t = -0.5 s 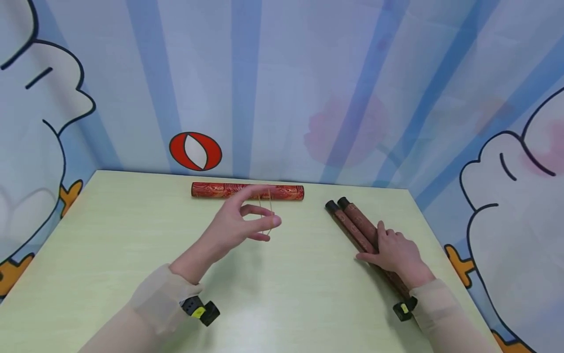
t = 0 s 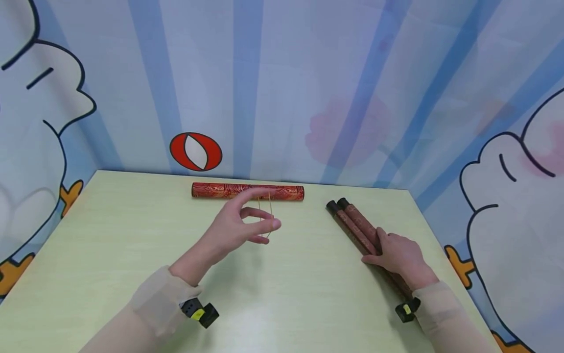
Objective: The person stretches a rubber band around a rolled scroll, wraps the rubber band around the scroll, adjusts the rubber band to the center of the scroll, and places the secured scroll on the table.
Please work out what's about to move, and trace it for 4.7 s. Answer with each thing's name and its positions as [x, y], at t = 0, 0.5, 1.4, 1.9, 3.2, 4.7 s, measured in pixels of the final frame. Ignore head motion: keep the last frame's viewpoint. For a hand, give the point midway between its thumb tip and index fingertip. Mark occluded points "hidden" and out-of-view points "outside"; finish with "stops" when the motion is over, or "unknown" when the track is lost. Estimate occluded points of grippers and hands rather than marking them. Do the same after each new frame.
brown double-rolled scroll with black ends: [389, 264] [388, 264] [371, 233] [352, 228] [335, 226] [327, 218]
left hand: [276, 204] [274, 205] [273, 208] [270, 205] [271, 209] [276, 222]
right hand: [363, 240] [363, 239] [351, 223] [337, 220] [318, 221] [315, 211]

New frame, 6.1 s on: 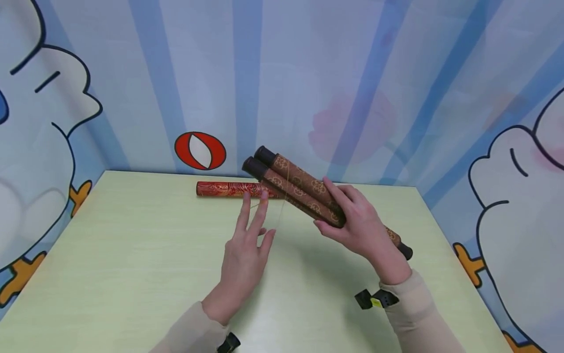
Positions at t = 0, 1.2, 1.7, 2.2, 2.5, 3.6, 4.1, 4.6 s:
yellow rubber band: [280, 201] [260, 189] [266, 187] [261, 187] [262, 191] [271, 209] [265, 217] [263, 221]
brown double-rolled scroll with black ends: [328, 205] [326, 209] [328, 209] [331, 211] [333, 213] [340, 222] [339, 224] [336, 227]
left hand: [272, 210] [260, 187] [265, 184] [261, 184] [262, 189] [274, 208] [269, 215] [266, 220]
right hand: [317, 200] [313, 203] [316, 203] [319, 204] [320, 208] [321, 215] [318, 219] [315, 222]

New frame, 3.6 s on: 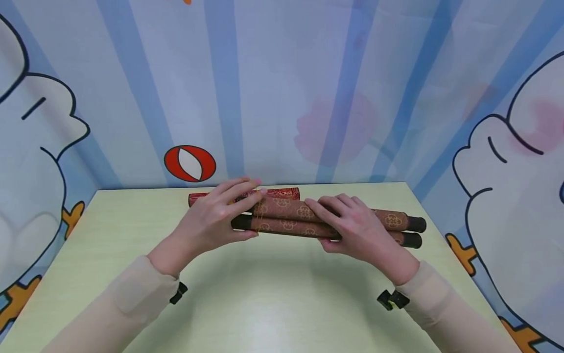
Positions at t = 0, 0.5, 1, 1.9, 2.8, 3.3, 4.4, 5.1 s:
yellow rubber band: [260, 214] [255, 222] [253, 226] [255, 215] hidden hidden hidden [223, 207]
brown double-rolled scroll with black ends: [328, 222] [328, 224] [325, 227] [323, 217] [313, 208] [300, 205] [288, 197] [286, 198]
left hand: [262, 212] [259, 220] [257, 225] [256, 215] [254, 203] [249, 201] [230, 197] [230, 197]
right hand: [310, 217] [307, 220] [304, 224] [304, 215] [295, 207] [291, 205] [307, 196] [303, 197]

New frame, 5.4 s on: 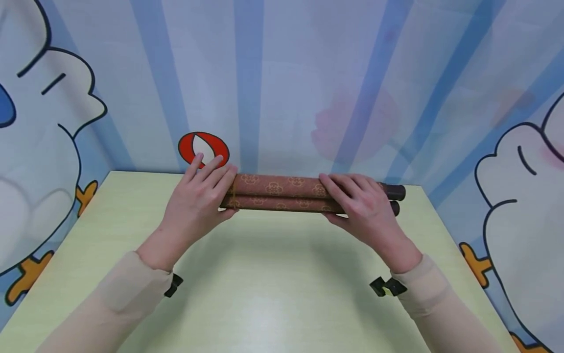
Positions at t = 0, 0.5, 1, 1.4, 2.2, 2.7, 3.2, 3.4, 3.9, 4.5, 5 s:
yellow rubber band: [234, 194] [236, 198] [235, 211] [236, 210] [240, 209] stops
brown double-rolled scroll with black ends: [300, 194] [299, 196] [295, 202] [296, 205] [295, 208] [293, 208] [295, 205] [297, 202] [297, 200] [294, 200] [293, 197]
left hand: [239, 189] [244, 193] [245, 202] [241, 202] [243, 206] [250, 205] [246, 200] [248, 197] [248, 196] [246, 197] [251, 194]
right hand: [319, 195] [316, 197] [311, 204] [314, 205] [311, 208] [310, 208] [313, 205] [315, 203] [314, 201] [310, 202] [308, 199]

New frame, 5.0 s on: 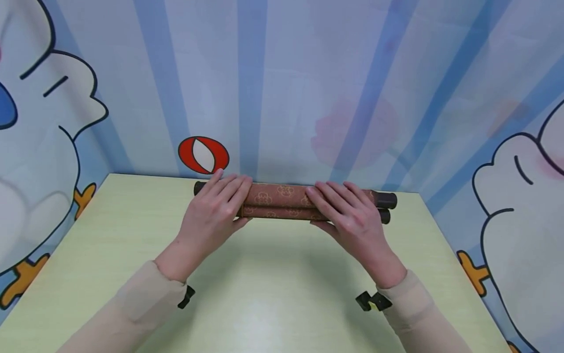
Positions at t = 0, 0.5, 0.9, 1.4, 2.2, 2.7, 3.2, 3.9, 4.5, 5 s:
yellow rubber band: [242, 211] [241, 207] [246, 206] [246, 208] [250, 209] [250, 207] [255, 203] stops
left hand: [251, 198] [249, 198] [252, 199] [256, 198] [258, 197] [255, 197] [257, 197] [263, 198] [261, 198] [258, 199]

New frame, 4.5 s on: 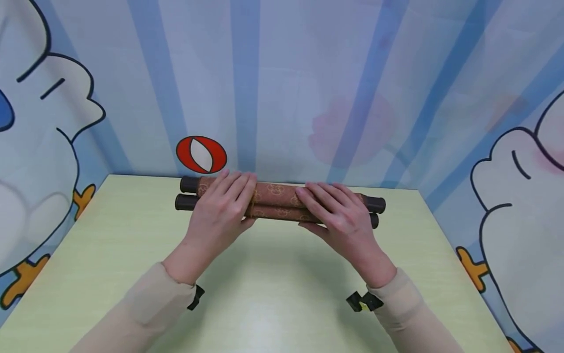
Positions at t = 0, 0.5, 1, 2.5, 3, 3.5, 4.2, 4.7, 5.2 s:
yellow rubber band: [253, 205] [253, 204] hidden [261, 206] [264, 208] [265, 213] [264, 210] [267, 206] [269, 213]
left hand: [257, 196] [255, 198] [260, 200] [266, 201] [263, 204] [271, 205] [269, 204] [269, 201] [275, 202]

